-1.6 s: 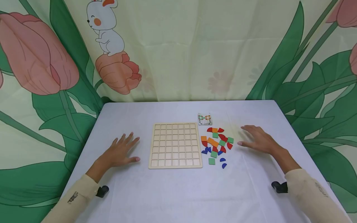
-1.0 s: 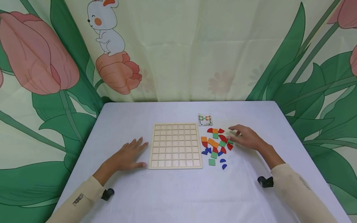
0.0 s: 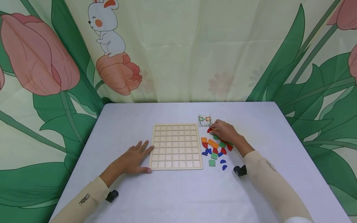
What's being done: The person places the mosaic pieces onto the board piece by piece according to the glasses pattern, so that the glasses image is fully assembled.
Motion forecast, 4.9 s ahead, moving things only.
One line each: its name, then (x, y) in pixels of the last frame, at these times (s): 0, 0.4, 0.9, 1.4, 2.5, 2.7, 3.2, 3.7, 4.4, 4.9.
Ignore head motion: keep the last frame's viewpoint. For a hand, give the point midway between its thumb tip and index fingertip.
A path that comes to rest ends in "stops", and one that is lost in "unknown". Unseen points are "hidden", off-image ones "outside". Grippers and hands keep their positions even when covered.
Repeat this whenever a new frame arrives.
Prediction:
red quarter-circle tile: (210, 131) (209, 130) (209, 130) (210, 129) (204, 131) (203, 131) (200, 133) (198, 131) (195, 131) (193, 132)
right hand: (211, 132) (212, 132) (211, 131) (210, 131) (205, 132) (204, 132) (201, 134) (199, 132) (195, 133) (194, 133)

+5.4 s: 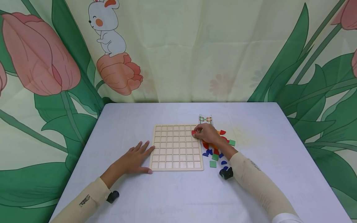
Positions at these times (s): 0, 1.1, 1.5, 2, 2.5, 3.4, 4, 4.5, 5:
orange square tile: hidden hidden (217, 133) (217, 133) (216, 133) (213, 131) (208, 132) (204, 134) (200, 134)
right hand: (195, 134) (206, 124) (216, 128) (218, 133) (218, 133) (213, 132) (209, 133) (205, 134) (201, 135)

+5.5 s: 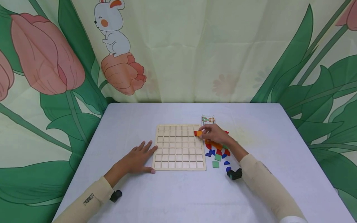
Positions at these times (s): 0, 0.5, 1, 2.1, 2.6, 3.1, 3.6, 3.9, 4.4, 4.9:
orange square tile: (199, 133) (196, 133) (193, 132) stops
right hand: (201, 134) (199, 133) (195, 133) (192, 133) (192, 133) (193, 133) (206, 130) (216, 129) (225, 131) (226, 133)

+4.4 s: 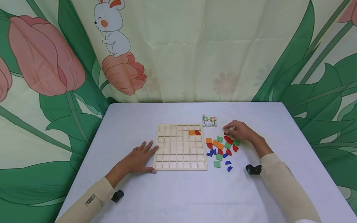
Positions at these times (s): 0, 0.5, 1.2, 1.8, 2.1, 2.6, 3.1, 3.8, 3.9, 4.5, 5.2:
red quarter-circle tile: (226, 132) (227, 133) (228, 133) (225, 133) (220, 135) (212, 136) (205, 138) (198, 136) (196, 134) (189, 132) (186, 133)
right hand: (227, 131) (227, 133) (229, 135) (224, 135) (221, 136) (212, 139) (204, 140) (199, 137) (198, 135) (191, 133) (188, 134)

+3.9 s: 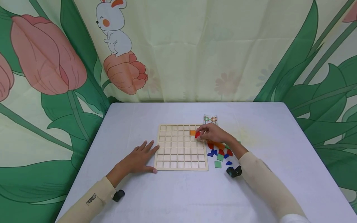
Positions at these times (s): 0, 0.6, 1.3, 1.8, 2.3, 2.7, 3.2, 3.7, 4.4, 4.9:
red quarter-circle tile: (197, 134) (190, 132) stops
right hand: (199, 136) (192, 133) (189, 134) (189, 134) (195, 132) (206, 135) (210, 140) stops

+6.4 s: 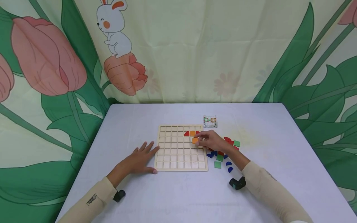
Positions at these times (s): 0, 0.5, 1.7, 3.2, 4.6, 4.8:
orange square tile: (195, 141) (190, 139) stops
right hand: (197, 141) (192, 140) (189, 141) (207, 141) (209, 151) (208, 150)

